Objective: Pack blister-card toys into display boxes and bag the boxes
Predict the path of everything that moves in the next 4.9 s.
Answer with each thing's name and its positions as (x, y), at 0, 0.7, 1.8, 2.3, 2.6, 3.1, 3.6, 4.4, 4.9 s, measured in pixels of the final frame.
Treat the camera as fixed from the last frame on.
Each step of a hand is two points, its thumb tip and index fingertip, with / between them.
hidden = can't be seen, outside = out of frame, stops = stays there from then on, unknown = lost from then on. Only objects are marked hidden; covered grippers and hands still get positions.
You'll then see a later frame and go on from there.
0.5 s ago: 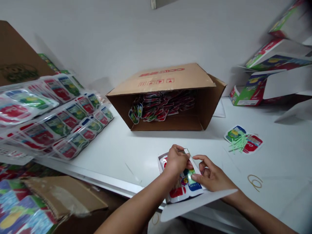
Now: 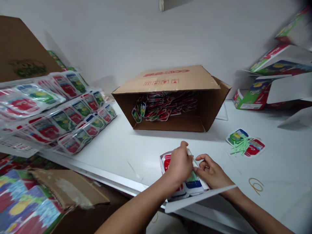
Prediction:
filled red and green Cola/Sprite display box: (185, 181) (184, 179) (184, 181) (183, 181) (184, 179) (185, 178) (186, 177) (190, 165) (195, 173)
clear plastic bag: hidden hidden hidden hidden hidden hidden hidden (231, 105) (222, 103)
left hand: (191, 155)/(190, 147) (167, 167)/(167, 167) (169, 164)/(165, 156) (170, 164)/(165, 156) (166, 154)/(169, 155) (167, 155)/(168, 157) (167, 156)/(168, 158) (192, 149)/(193, 155) unknown
right hand: (193, 167)/(195, 162) (192, 164)/(189, 163) (174, 166)/(167, 154) (173, 160)/(168, 155) (180, 157)/(175, 149) (185, 154)/(183, 154) (192, 151)/(187, 153) (223, 155)/(215, 152) (210, 107)/(212, 105)

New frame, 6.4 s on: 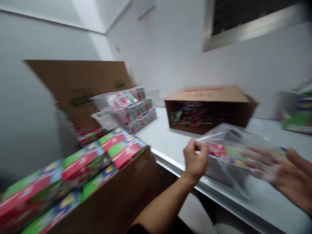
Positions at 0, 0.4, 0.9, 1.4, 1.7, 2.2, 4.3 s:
filled red and green Cola/Sprite display box: (228, 162) (228, 162) (228, 162) (228, 162) (228, 162) (228, 162) (222, 157)
clear plastic bag: (236, 153) (224, 155) (216, 143) (218, 121) (224, 121) (245, 135) (238, 159)
left hand: (207, 142)/(203, 151) (212, 157)/(209, 156) (206, 133)/(201, 145) (199, 114)/(195, 109) (208, 118)/(205, 114) (208, 146)/(214, 140) (213, 160)/(212, 145)

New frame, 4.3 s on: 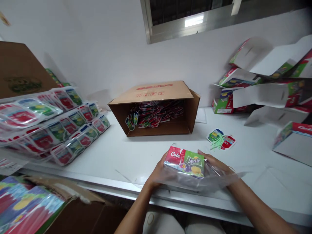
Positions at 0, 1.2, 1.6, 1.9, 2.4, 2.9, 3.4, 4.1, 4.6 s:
filled red and green Cola/Sprite display box: (184, 167) (185, 167) (185, 168) (187, 170) (185, 167) (186, 168) (183, 167) (177, 158) (173, 156)
clear plastic bag: (197, 177) (189, 162) (193, 167) (187, 160) (181, 160) (182, 163) (181, 167) (174, 163) (175, 166)
left hand: (177, 175)/(174, 155) (171, 177)/(174, 150) (178, 172)/(181, 153) (177, 161)/(175, 151) (177, 166)/(170, 153) (183, 194)/(169, 168) (164, 173)/(167, 171) (171, 193)/(174, 187) (171, 170)/(160, 160)
right hand: (198, 151)/(192, 159) (213, 154)/(202, 142) (203, 178)/(192, 166) (197, 177)/(202, 158) (194, 182)/(193, 156) (194, 178)/(194, 164) (189, 177)/(202, 151) (183, 168)/(182, 151) (183, 165)/(188, 158)

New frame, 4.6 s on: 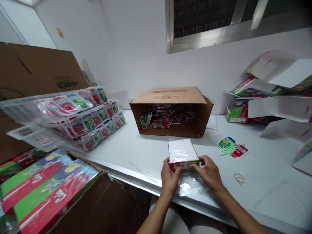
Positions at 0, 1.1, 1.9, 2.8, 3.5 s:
filled red and green Cola/Sprite display box: (183, 155) (180, 153) (179, 149) stops
clear plastic bag: (184, 164) (178, 158) (180, 157) (179, 158) (177, 156)
left hand: (180, 166)/(170, 156) (182, 171)/(183, 154) (180, 165)/(185, 155) (173, 159)/(164, 146) (169, 161)/(166, 159)
right hand: (192, 164)/(197, 159) (203, 146)/(201, 149) (185, 167)/(190, 153) (190, 161)/(191, 166) (185, 161)/(191, 164)

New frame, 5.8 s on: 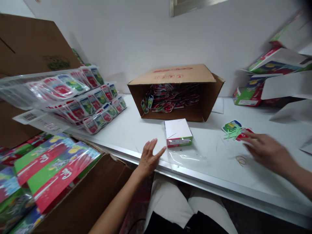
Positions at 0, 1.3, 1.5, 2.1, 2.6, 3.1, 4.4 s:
filled red and green Cola/Sprite display box: (178, 133) (178, 132) (178, 132) (178, 132) (178, 133) (178, 134) (179, 139)
left hand: (157, 154)/(165, 150) (169, 151)/(174, 147) (166, 146)/(170, 142) (173, 159)/(164, 135) (171, 149)/(174, 141) (169, 146)/(171, 140) (161, 142)/(160, 146)

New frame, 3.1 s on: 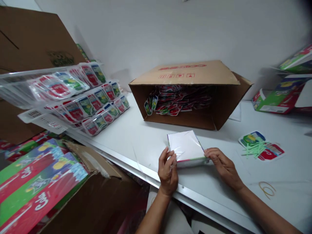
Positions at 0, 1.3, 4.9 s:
left hand: (174, 162)/(177, 156) (165, 154)/(163, 159) unknown
right hand: (212, 156)/(207, 158) (206, 154)/(206, 156) (232, 150)/(225, 153)

